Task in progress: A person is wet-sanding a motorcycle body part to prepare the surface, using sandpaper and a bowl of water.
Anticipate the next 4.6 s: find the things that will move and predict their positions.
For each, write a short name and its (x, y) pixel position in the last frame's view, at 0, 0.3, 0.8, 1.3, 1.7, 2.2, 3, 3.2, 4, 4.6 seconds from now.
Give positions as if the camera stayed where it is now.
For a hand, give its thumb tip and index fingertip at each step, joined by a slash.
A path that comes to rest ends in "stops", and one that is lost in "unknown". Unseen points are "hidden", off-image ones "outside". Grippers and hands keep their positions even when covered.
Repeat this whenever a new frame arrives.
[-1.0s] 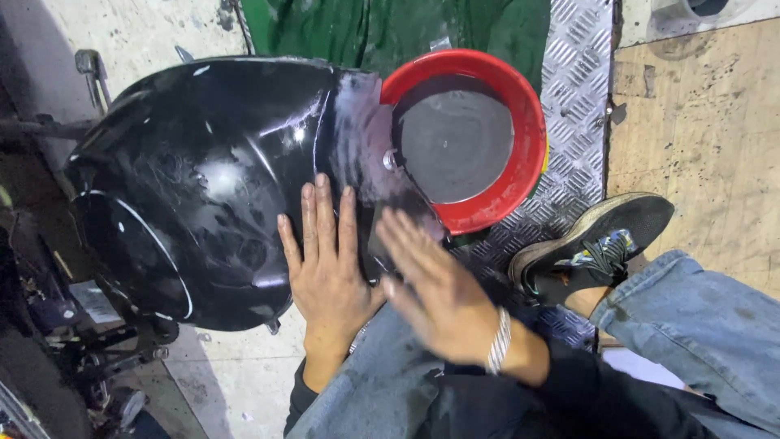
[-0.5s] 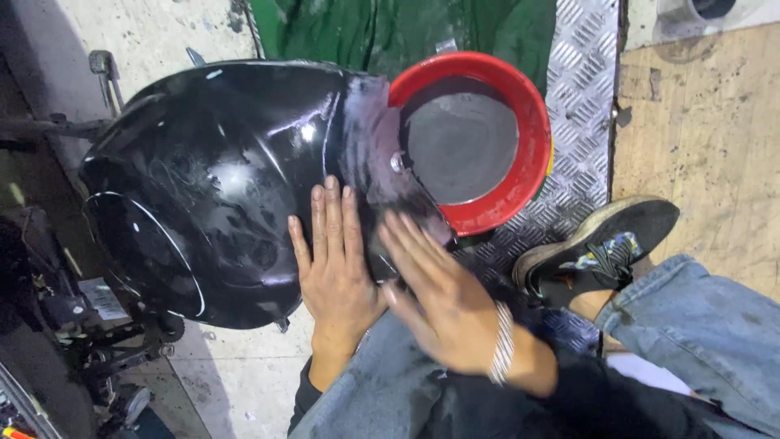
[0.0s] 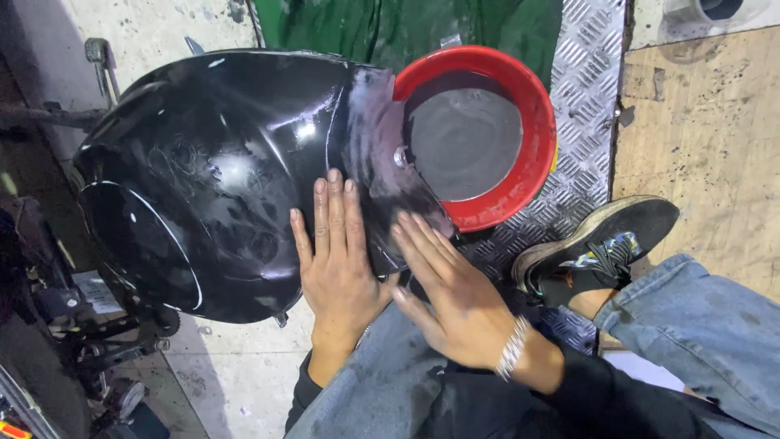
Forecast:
black motorcycle fuel tank: (238, 185) (239, 187) (244, 209) (223, 214) (241, 206) (272, 223) (271, 210) stops
dark sandpaper piece: (405, 234) (396, 220) (387, 217) (346, 186) (386, 173) (432, 179) (451, 152) (444, 155) (440, 143) (442, 169)
left hand: (396, 247)/(350, 184) (402, 273)/(365, 199) (363, 276)/(380, 239) (356, 258)/(355, 218) (378, 249)/(355, 169) (409, 220)/(412, 179) (422, 203)/(418, 168) (418, 209)/(418, 169) (415, 211)/(417, 169) (420, 204)/(412, 170)
right hand: (391, 285)/(389, 223) (418, 267)/(383, 213) (407, 264)/(368, 237) (386, 240)/(341, 216) (425, 221)/(385, 190) (432, 233)/(424, 179) (431, 188)/(444, 151) (426, 187)/(439, 150) (425, 169)/(432, 137) (422, 204)/(429, 160)

